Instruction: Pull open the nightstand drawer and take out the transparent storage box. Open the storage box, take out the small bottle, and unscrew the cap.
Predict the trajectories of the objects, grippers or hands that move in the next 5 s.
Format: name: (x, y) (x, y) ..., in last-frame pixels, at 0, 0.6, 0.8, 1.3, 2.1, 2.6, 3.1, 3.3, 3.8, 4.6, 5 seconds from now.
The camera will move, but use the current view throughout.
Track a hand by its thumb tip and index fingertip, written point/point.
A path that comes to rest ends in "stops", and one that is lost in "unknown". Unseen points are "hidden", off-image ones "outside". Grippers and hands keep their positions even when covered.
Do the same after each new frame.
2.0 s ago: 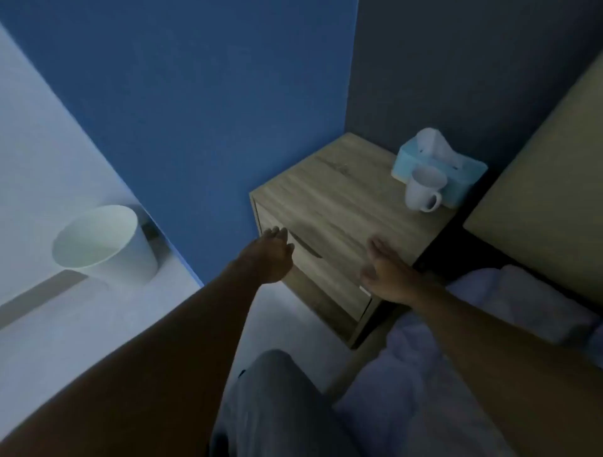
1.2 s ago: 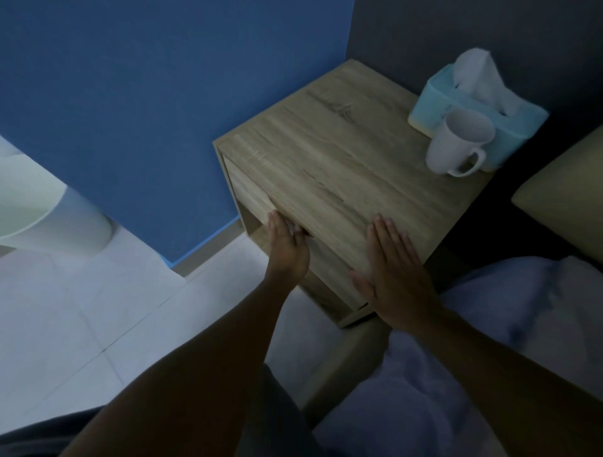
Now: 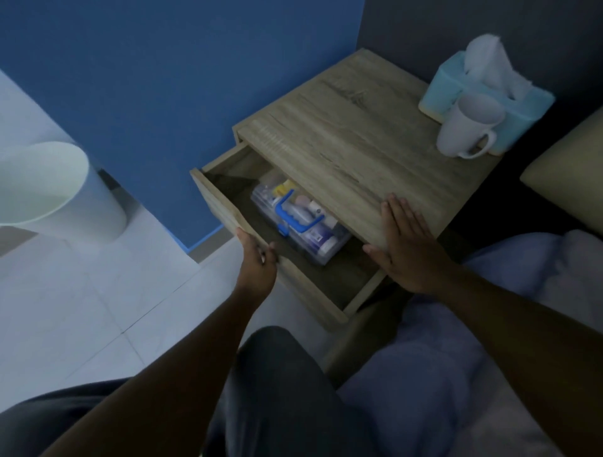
wooden nightstand drawer: (287, 240) (270, 250) (271, 250) (290, 255) stops
clear storage box with blue handle: (300, 218) (300, 218) (300, 218) (300, 218) (285, 233) (265, 203) (278, 83) (285, 86) (288, 101) (282, 87) (282, 84)
left hand: (274, 242)/(240, 223) (250, 261)/(218, 242) (250, 262)/(218, 242) (248, 245)/(226, 198) (261, 207)/(246, 194) (222, 158)/(199, 147) (225, 30)/(206, 26) (242, 42)/(226, 41) (255, 64)/(239, 64) (258, 109)/(262, 120) (258, 110)/(261, 115)
right hand: (366, 247)/(387, 203) (366, 246)/(385, 203) (367, 246)/(386, 202) (323, 258)/(320, 221) (300, 252)/(329, 235) (301, 225)/(317, 202) (317, 106)/(336, 94) (319, 102)/(341, 95) (321, 111)/(339, 102) (297, 121)/(318, 89) (293, 128)/(318, 87)

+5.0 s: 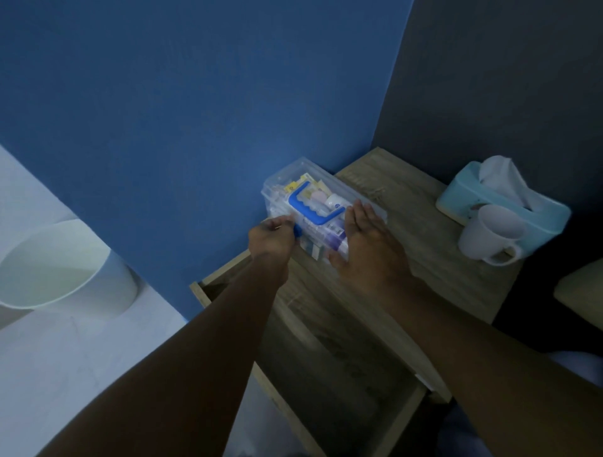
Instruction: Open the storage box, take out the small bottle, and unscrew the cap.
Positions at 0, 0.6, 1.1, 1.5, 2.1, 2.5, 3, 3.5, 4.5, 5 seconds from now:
small clear bottle: hidden hidden hidden hidden (318, 199) (317, 194) (353, 204) (398, 229) (398, 270) (395, 280)
pink bottle cap: hidden hidden (321, 198) (321, 198) (318, 196) (317, 190) (358, 199) (421, 224) (415, 269) (456, 283)
left hand: (289, 217)/(293, 221) (288, 240)/(284, 218) (294, 246)/(290, 198) (288, 241)/(292, 200) (288, 237)/(291, 199) (289, 238)/(290, 200) (309, 215)/(315, 198) (391, 213)/(420, 226) (388, 262)/(415, 273) (387, 282)/(392, 266)
right hand: (327, 242)/(350, 203) (325, 245)/(353, 203) (410, 172)/(398, 154) (412, 220)/(417, 185) (317, 198)/(310, 195) (319, 194)/(309, 181) (351, 213)/(340, 183) (424, 231)/(421, 218) (419, 280)/(402, 263) (437, 293)/(453, 277)

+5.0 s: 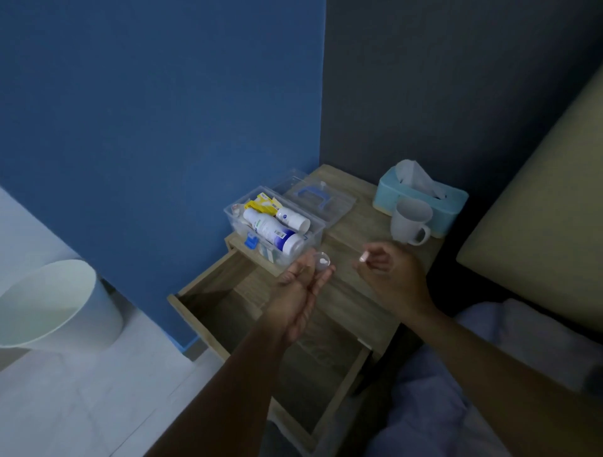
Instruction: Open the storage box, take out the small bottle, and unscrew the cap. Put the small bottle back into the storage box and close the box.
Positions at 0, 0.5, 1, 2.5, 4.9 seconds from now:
small clear bottle: (321, 261) (332, 269) (343, 273) stops
pink bottle cap: (365, 256) (373, 292) (376, 293) stops
white mug: (411, 221) (411, 221) (411, 221) (411, 217) (379, 250)
left hand: (314, 263)/(319, 252) (337, 271)/(333, 260) (345, 275)/(339, 260) (335, 285)/(324, 260) (250, 260)/(242, 216)
right hand: (354, 267)/(360, 251) (366, 298)/(377, 287) (366, 301)/(382, 276) (392, 215)/(432, 208) (354, 187)/(345, 194)

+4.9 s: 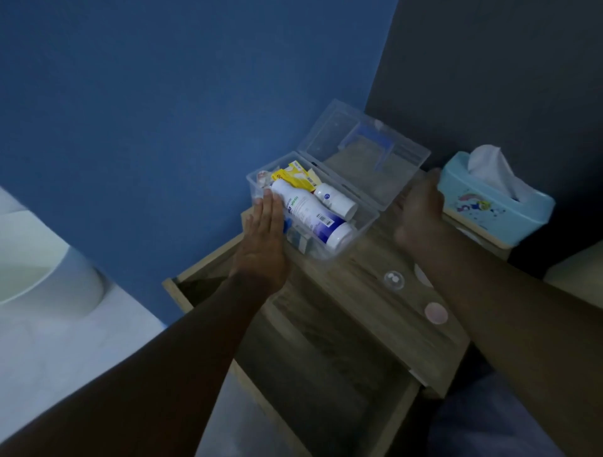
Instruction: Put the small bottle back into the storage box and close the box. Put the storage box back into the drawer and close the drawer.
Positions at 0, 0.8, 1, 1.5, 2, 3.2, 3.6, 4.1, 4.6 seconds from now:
clear storage box with blue handle: (314, 205) (311, 195) (310, 195) (310, 197) (311, 197) (316, 199) (315, 203) (318, 249) (310, 358)
left hand: (276, 248)/(273, 190) (294, 235)/(280, 214) (286, 226)/(275, 218) (286, 222)/(275, 220) (284, 221)/(260, 197) (264, 178)/(250, 158) (279, 169)/(264, 165) (263, 201)/(248, 190) (252, 287)/(238, 282)
right hand: (428, 172)/(406, 179) (328, 239)/(327, 210) (327, 233)/(327, 214) (326, 231)/(327, 213) (326, 233)/(327, 214) (349, 211)/(373, 202) (348, 214)/(365, 205) (356, 269)/(376, 250) (350, 371)/(367, 345)

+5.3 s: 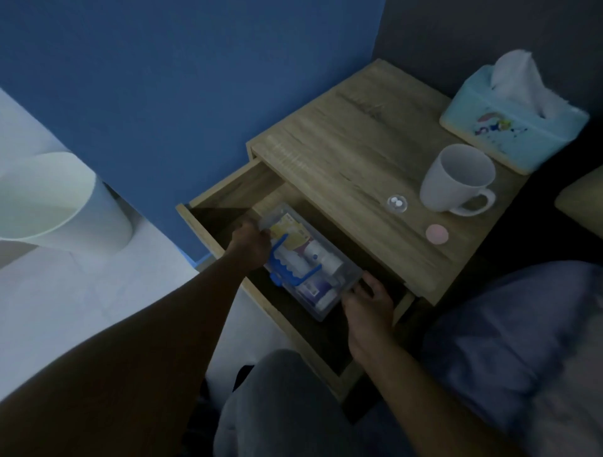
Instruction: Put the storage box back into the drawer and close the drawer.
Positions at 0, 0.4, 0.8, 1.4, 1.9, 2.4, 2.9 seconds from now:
wooden nightstand drawer: (292, 273) (292, 273) (292, 273) (291, 277) (298, 265) (320, 245) (334, 244)
clear storage box with blue handle: (305, 261) (309, 259) (311, 275) (311, 275) (311, 275) (311, 275) hidden
left hand: (267, 230)/(263, 226) (273, 235)/(265, 211) (256, 244)/(265, 230) (275, 282)/(224, 246) (274, 271)/(257, 253) (322, 230)/(290, 214) (339, 220)/(303, 203)
right hand: (338, 291)/(362, 269) (334, 290)/(364, 260) (395, 295)/(392, 247) (402, 288)/(401, 252) (401, 292)/(399, 252) (399, 288)/(395, 254) (402, 285)/(401, 258)

